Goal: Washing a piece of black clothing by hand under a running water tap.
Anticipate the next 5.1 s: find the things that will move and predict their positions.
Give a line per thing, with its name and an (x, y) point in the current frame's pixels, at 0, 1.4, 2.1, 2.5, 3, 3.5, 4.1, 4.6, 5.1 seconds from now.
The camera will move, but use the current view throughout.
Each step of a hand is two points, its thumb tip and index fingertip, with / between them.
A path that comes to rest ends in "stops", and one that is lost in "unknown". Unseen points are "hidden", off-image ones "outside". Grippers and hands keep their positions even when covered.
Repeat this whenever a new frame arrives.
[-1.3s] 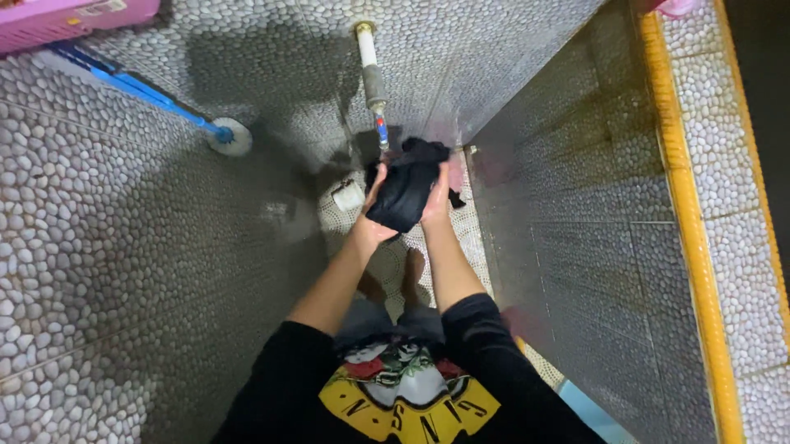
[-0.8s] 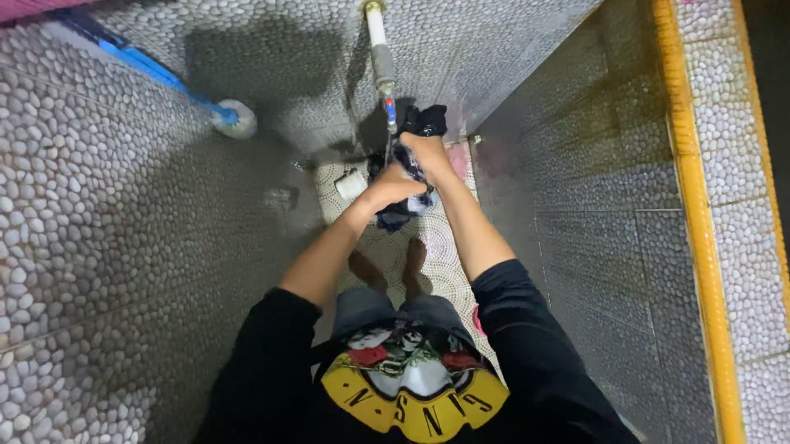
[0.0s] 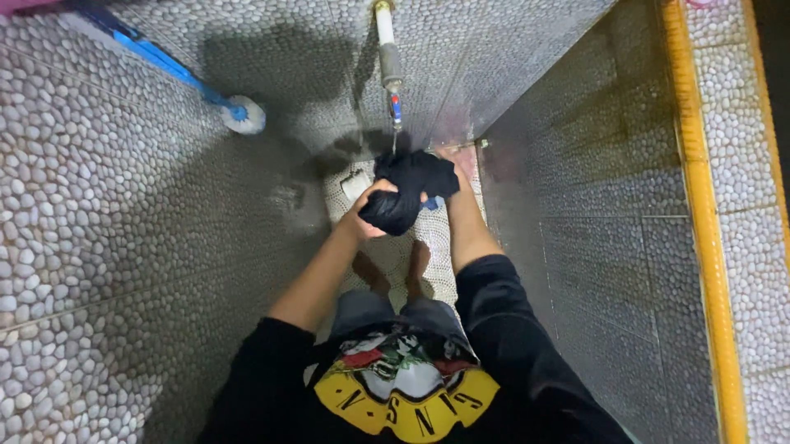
black garment: (407, 187) (418, 186) (407, 155) (403, 173) (423, 157) (410, 159) (416, 153) (409, 140) (410, 150)
left hand: (391, 186)/(419, 190) (400, 175)/(425, 175) (411, 185)/(417, 166) (385, 158)/(416, 157) (425, 188)/(432, 176) (423, 189)/(393, 152) (394, 165)/(413, 172) (424, 175)/(409, 157) (405, 158)/(403, 147)
right hand: (452, 139)/(436, 143) (435, 141)/(409, 144) (406, 111)/(412, 104) (444, 135)/(407, 124) (421, 109)/(408, 118) (409, 116)/(425, 110) (448, 116)/(419, 102) (406, 107)/(408, 113) (413, 103)/(420, 95)

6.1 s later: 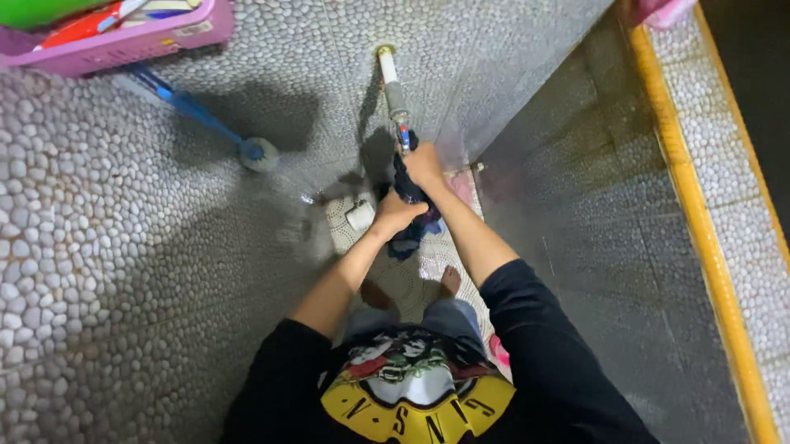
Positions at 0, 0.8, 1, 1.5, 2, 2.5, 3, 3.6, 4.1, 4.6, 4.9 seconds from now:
black garment: (405, 180) (376, 189) (380, 195) (386, 208) (377, 198) (367, 199) (372, 196) (376, 206) stops
left hand: (425, 208)/(416, 190) (371, 181)/(365, 168) (349, 177)/(353, 164) (365, 177)/(366, 170) (364, 179)/(349, 177) (355, 174)/(335, 156) (372, 188)/(372, 182) (361, 156)/(368, 166) (371, 176)/(366, 167) (370, 198)/(362, 188) (368, 174)/(370, 172)
right hand: (395, 146)/(407, 150) (353, 154)/(347, 147) (372, 160)/(369, 135) (366, 176)/(365, 170) (396, 149)/(392, 148) (372, 142)/(360, 152) (369, 165)/(377, 144) (375, 182)/(381, 164) (388, 155)/(389, 143) (399, 148)/(393, 164) (388, 154)/(378, 146)

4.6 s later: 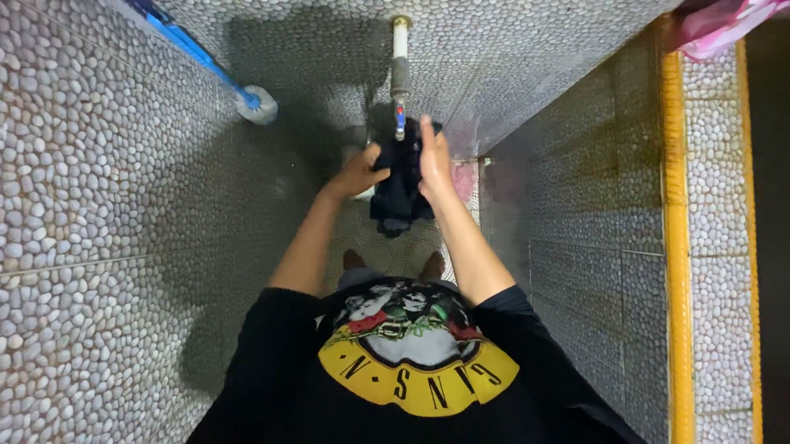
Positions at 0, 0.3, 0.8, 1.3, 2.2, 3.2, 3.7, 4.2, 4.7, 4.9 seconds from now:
left hand: (384, 169)/(378, 158) (387, 144)/(389, 143) (382, 143)/(393, 145) (393, 131)/(409, 137) (380, 137)/(400, 147) (376, 136)/(398, 142) (391, 155)/(400, 137) (394, 138)/(395, 131) (396, 164)/(378, 150) (393, 157)/(386, 134)
right hand: (426, 119)/(417, 136) (415, 123)/(404, 115) (392, 145)/(390, 152) (394, 131)/(407, 136) (404, 143)/(404, 154) (411, 137)/(400, 136) (420, 140)/(419, 133) (417, 139)/(423, 150) (401, 134)/(405, 151) (392, 131)/(392, 143)

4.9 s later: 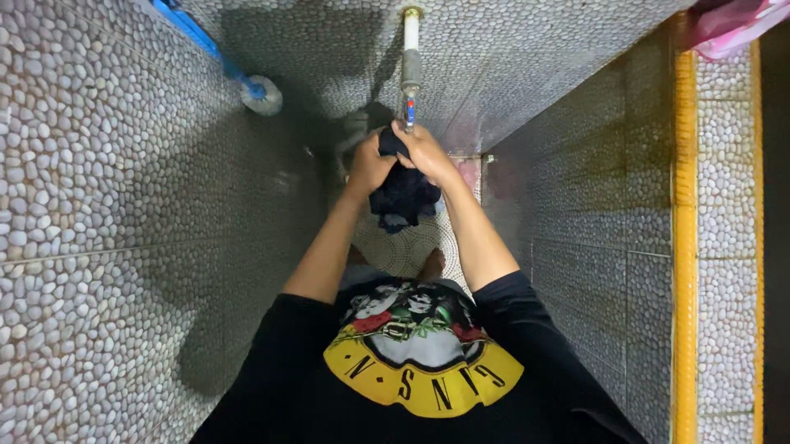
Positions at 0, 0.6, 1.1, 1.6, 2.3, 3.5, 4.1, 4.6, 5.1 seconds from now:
left hand: (396, 152)/(390, 129) (396, 133)/(388, 135) (395, 136)/(401, 137) (398, 124)/(402, 129) (400, 121)/(404, 114) (394, 104)/(405, 116) (394, 111)/(402, 126) (376, 112)/(382, 120) (396, 116)/(397, 124)
right hand: (395, 126)/(395, 138) (418, 129)/(418, 139) (425, 144)/(419, 147) (416, 131)/(405, 129) (415, 128)/(418, 119) (413, 129)/(415, 130) (401, 126)/(402, 126) (416, 117)/(410, 125) (419, 115)/(414, 129)

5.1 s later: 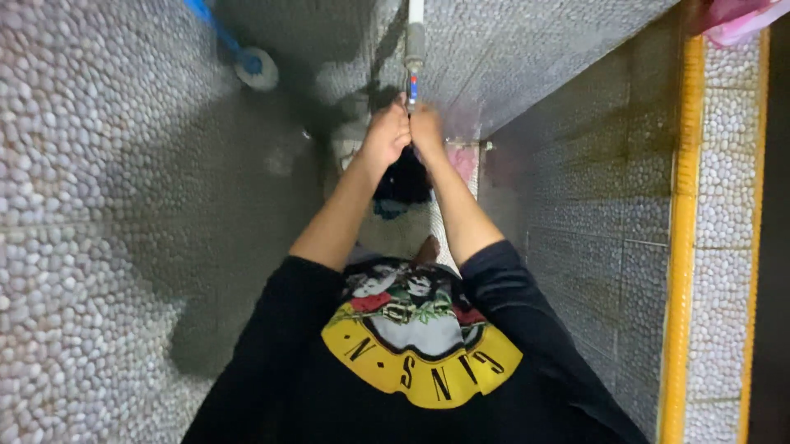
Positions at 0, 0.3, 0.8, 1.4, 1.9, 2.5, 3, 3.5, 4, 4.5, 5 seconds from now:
black garment: (402, 169) (399, 148) (402, 159) (409, 152) (396, 144) (400, 159) (400, 145) (387, 145) (397, 151) (395, 135) (386, 136)
left hand: (395, 96)/(396, 104) (392, 127)/(401, 130) (395, 100)/(407, 108) (395, 102)/(406, 111) (393, 107)/(402, 114) (394, 101)/(400, 110) (385, 105)/(401, 112) (381, 108)/(398, 112) (377, 109)/(394, 108) (385, 99)/(398, 101) (379, 98)/(390, 110)
right hand: (418, 95)/(413, 110) (416, 94)/(403, 107) (414, 111)/(413, 103) (422, 96)/(418, 113) (408, 96)/(407, 101) (407, 103)/(411, 97) (412, 99)/(411, 113) (394, 105)/(393, 119) (389, 105)/(397, 94) (406, 98)/(413, 100) (393, 102)/(403, 103)

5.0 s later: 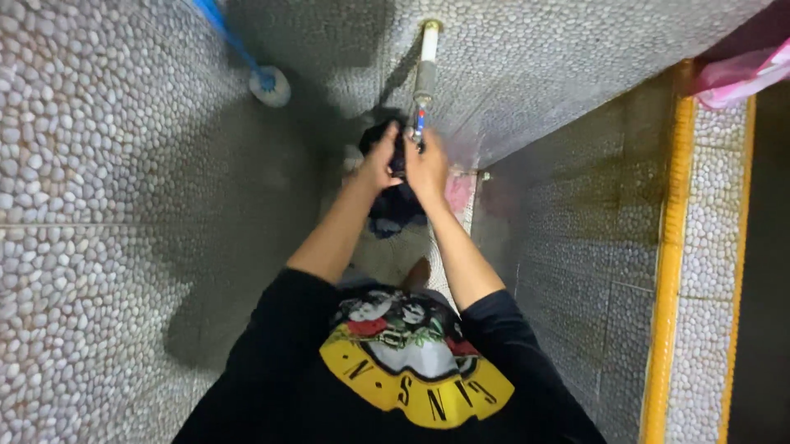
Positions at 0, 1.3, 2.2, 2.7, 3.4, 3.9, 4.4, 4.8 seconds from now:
black garment: (396, 160) (409, 153) (376, 144) (372, 144) (414, 163) (429, 158) (414, 168) (404, 161)
left hand: (393, 123)/(402, 136) (398, 121)/(409, 117) (354, 118)/(371, 119) (357, 131)/(372, 126) (390, 143)/(404, 139) (413, 130)/(439, 144) (419, 181)/(424, 185) (416, 178)/(406, 148)
right hand: (409, 131)/(417, 132) (432, 121)/(422, 119) (376, 128)/(381, 135) (370, 120)/(388, 113) (417, 135)/(423, 133) (476, 153)/(442, 151) (427, 138)/(415, 142) (409, 136)/(423, 127)

